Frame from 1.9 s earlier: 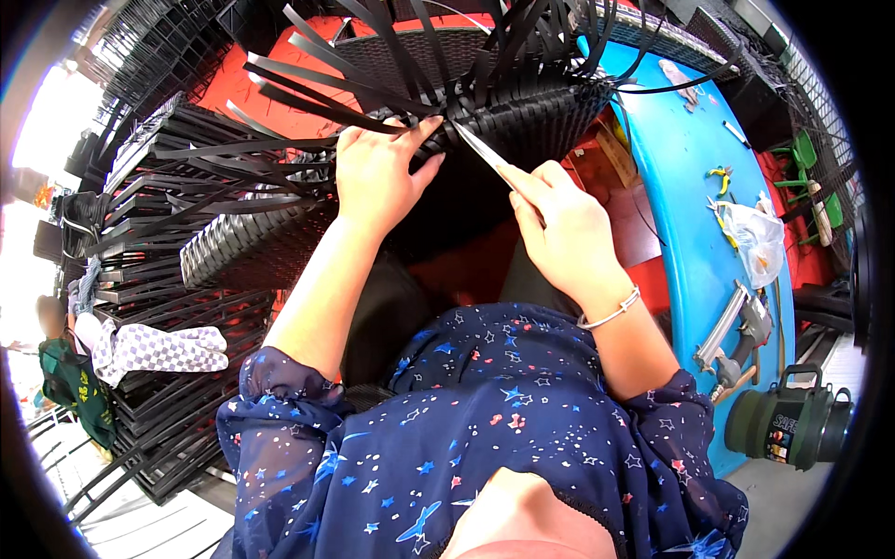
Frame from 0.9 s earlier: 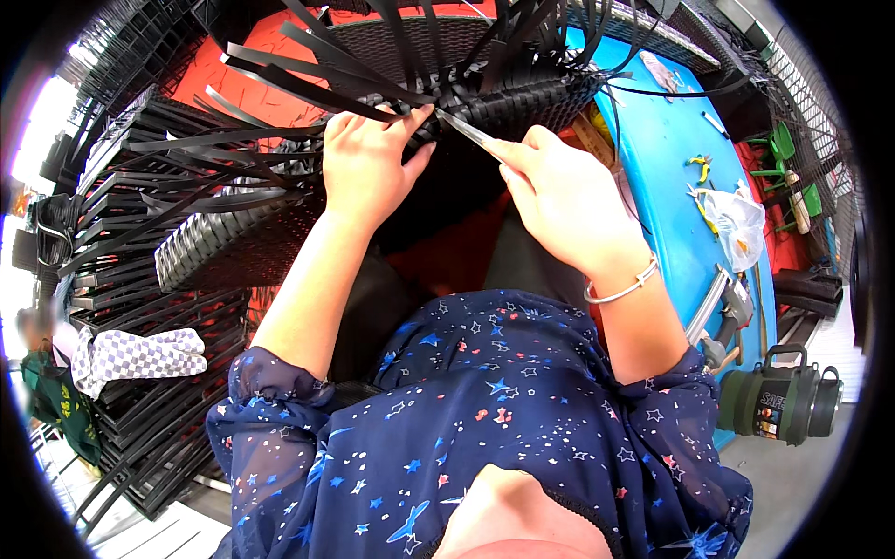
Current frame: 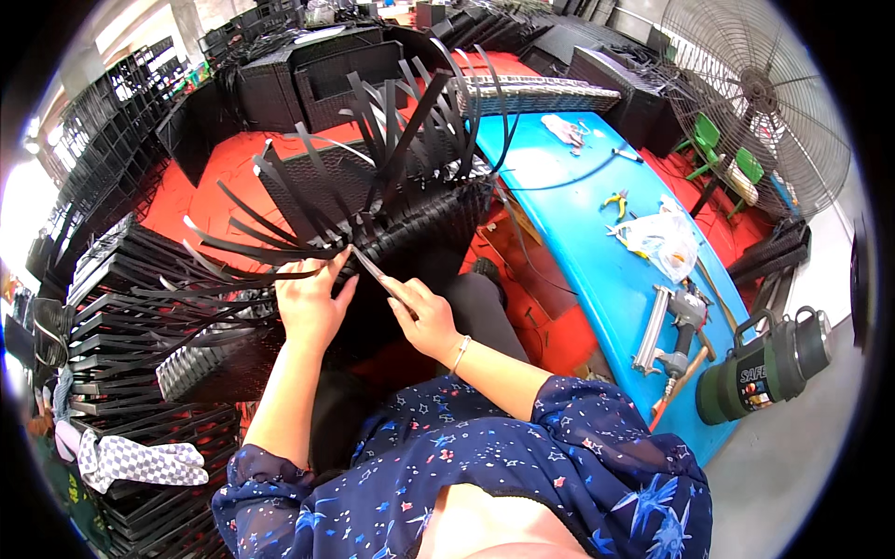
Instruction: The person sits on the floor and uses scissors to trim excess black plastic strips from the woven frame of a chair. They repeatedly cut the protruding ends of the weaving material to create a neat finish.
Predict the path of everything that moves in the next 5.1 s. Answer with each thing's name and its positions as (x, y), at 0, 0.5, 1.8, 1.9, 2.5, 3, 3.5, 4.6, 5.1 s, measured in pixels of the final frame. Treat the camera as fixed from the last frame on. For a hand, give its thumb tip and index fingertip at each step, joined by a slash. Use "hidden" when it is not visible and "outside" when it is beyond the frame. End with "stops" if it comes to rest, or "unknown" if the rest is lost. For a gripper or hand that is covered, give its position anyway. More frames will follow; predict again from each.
flat metal weaving blade: (378, 274) (453, 184) (477, 300) (476, 302) (479, 304) (489, 305) stops
black woven chair panel: (350, 296) (360, 293) (337, 285) (336, 293) (331, 304) (335, 302) (335, 308) (345, 307) (344, 306)
left hand: (352, 280)/(346, 249) (362, 288)/(352, 262) (367, 286)/(352, 263) (367, 287)/(353, 263) (370, 295)/(357, 278) (372, 301)/(362, 288) (376, 306)/(370, 291) (384, 306)/(374, 292) (386, 301)/(369, 292)
right hand: (393, 302)/(384, 276) (430, 238)/(445, 195) (483, 332)/(480, 307) (484, 333)/(481, 308) (487, 333)/(483, 310) (495, 334)/(490, 311) stops

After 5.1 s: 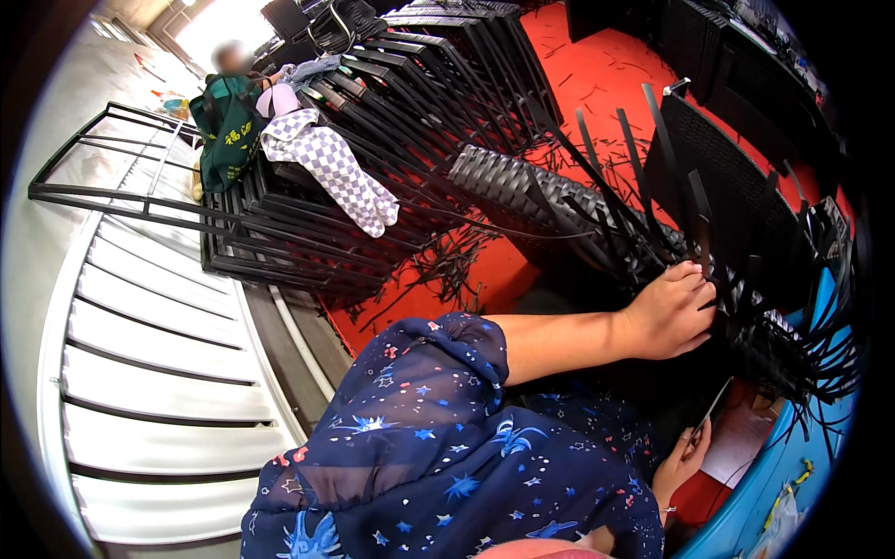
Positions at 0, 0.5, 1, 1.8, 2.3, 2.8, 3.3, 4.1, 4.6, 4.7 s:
flat metal weaving blade: (710, 411) (706, 399) (751, 398) (686, 413) (730, 399) (776, 366) (779, 351) (780, 342) stops
black woven chair panel: (640, 279) (657, 280) (657, 280) (657, 280) (669, 295) (679, 267) (672, 272) (682, 278) stops
left hand: (701, 336)/(705, 318) (654, 398)/(685, 389) (621, 400)/(636, 392) (614, 416)/(619, 410) (692, 324)/(721, 307) (730, 286)/(736, 254) (743, 285)/(730, 266) (756, 305)/(731, 274) (752, 288)/(734, 271) (753, 293)/(738, 278)
right hand: (688, 434)/(703, 418) (683, 426)/(702, 410) (731, 418)/(751, 395) (671, 431)/(675, 418) (712, 435)/(731, 408) (772, 402)/(778, 375) (780, 384)/(785, 359) (791, 379)/(786, 363) (797, 385)/(791, 368) (798, 377)/(793, 363)

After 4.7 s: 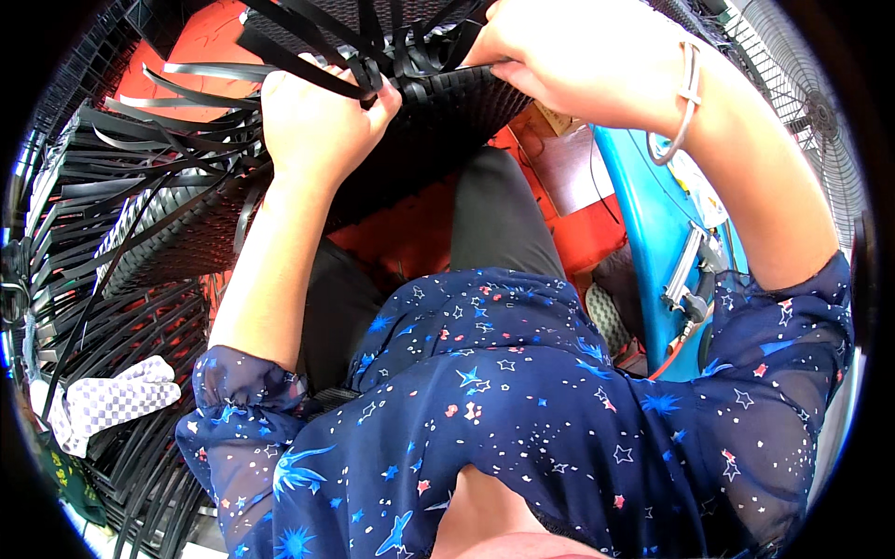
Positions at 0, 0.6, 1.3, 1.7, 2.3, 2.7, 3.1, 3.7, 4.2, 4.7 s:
flat metal weaving blade: (454, 68) (464, 65) (453, 47) (446, 49) (447, 40) (447, 39) (444, 35) outside (430, 60) (683, 164)
black woven chair panel: (361, 147) (372, 151) (348, 162) (343, 159) (342, 157) (335, 157) (338, 153) (313, 149) (326, 151) (334, 154)
left hand: (385, 81)/(354, 92) (388, 88)/(372, 93) (380, 89)/(356, 92) (371, 87)/(348, 91) (371, 86)/(350, 87) (365, 84)/(344, 86) (363, 82)/(342, 85) (410, 86)/(379, 87) (399, 71)/(370, 78) (415, 112)/(372, 100)
right hand: (510, 70)/(492, 69) (502, 61)/(500, 57) (484, 43)/(496, 47) (466, 38)/(475, 41) (459, 40)/(465, 39) (456, 45)/(457, 41) (453, 44)/(452, 38) outside (526, 109)/(468, 34) (672, 179)/(679, 158)

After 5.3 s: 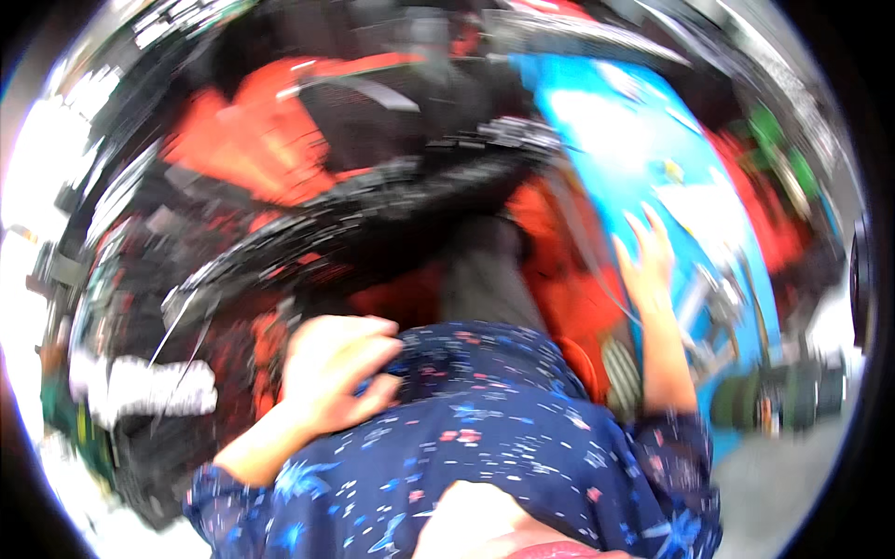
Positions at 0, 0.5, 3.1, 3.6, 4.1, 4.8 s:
flat metal weaving blade: (661, 235) (636, 247) hidden hidden hidden hidden
left hand: (388, 374)/(389, 345) (379, 390)/(383, 373) (329, 477)/(356, 422) (328, 486)/(355, 437) (347, 476)/(374, 433) (387, 354)/(395, 332)
right hand: (613, 246)/(622, 220) (511, 352)/(500, 340) unknown

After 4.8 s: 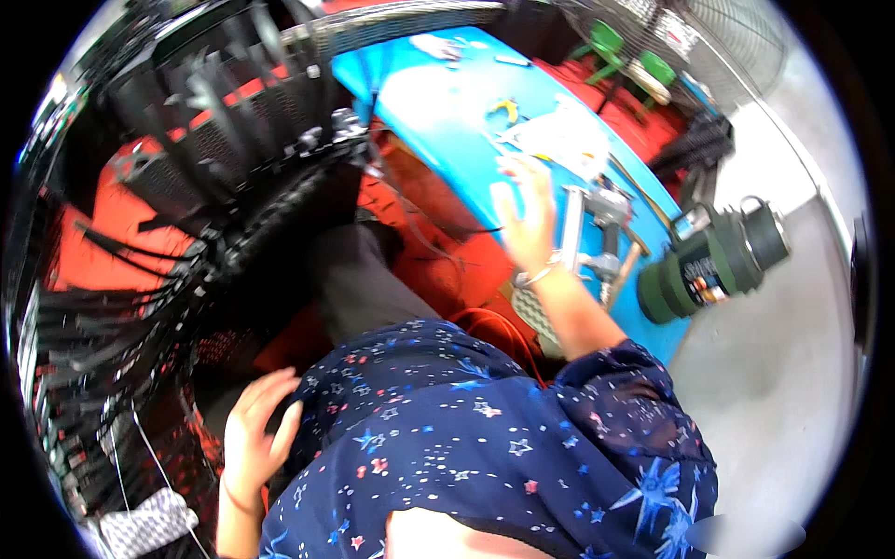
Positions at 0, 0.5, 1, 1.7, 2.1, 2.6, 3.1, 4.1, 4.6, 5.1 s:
flat metal weaving blade: hidden (537, 172) (561, 150) (640, 100) (380, 281) (285, 252) (256, 233) (260, 204) (245, 195) (244, 192)
black woven chair panel: (238, 273) (238, 273) (238, 273) (238, 273) (238, 313) (239, 294) (248, 300) (251, 280) (234, 281) (232, 281)
left hand: (301, 407)/(297, 382) (246, 273)/(236, 241) (225, 293)/(214, 277) (242, 308)/(240, 284) (238, 284)/(225, 267) (227, 287)/(197, 262) (233, 283)/(209, 271) (249, 250)/(226, 233) (234, 240)/(209, 224) (233, 240)/(208, 223)
right hand: (499, 192)/(505, 169) (538, 188)/(546, 178) (570, 156)/(572, 158) (623, 96)/(597, 57) (413, 332)/(382, 271) (320, 263)/(294, 249) (289, 225)/(265, 221) (266, 196)/(273, 182) (255, 184)/(262, 170) (256, 178)/(263, 162)

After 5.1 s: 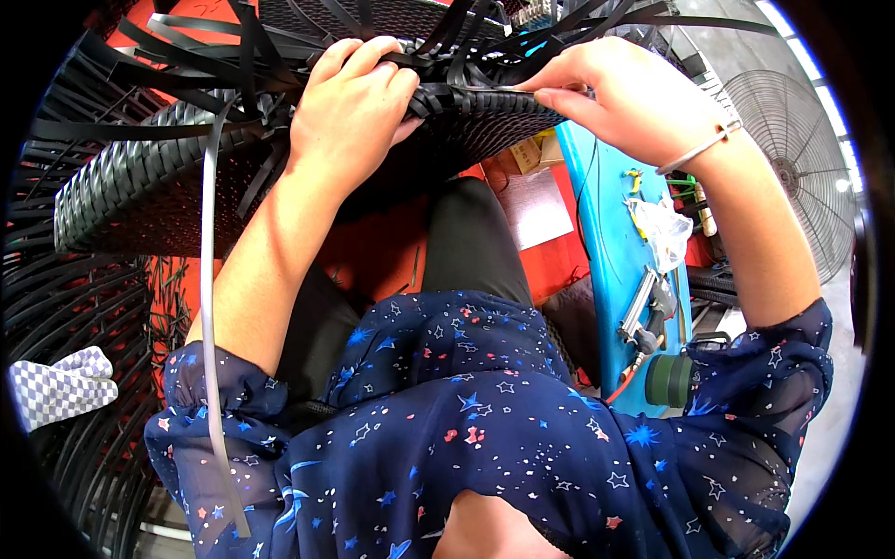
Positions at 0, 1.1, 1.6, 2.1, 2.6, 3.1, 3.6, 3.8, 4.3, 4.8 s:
flat metal weaving blade: (506, 91) (505, 101) (479, 110) (464, 122) (459, 129) (467, 128) (478, 134) (478, 135) (466, 143) (455, 142)
black woven chair panel: (336, 154) (345, 168) (340, 158) (341, 143) (356, 145) (352, 148) (346, 167) (345, 168) (353, 160) (351, 159)
left hand: (406, 117)/(401, 81) (409, 133)/(405, 99) (408, 123)/(403, 90) (401, 116)/(396, 82) (389, 122)/(409, 76) (384, 127)/(409, 81) (396, 132)/(423, 90) stops
right hand: (546, 96)/(542, 87) (526, 109)/(527, 110) (503, 142)/(498, 123) (481, 157)/(472, 129) (476, 167)/(465, 137) (486, 159)/(475, 136) (503, 169)/(487, 137) (507, 166)/(488, 135) (477, 183)/(471, 145) (453, 177)/(456, 143)

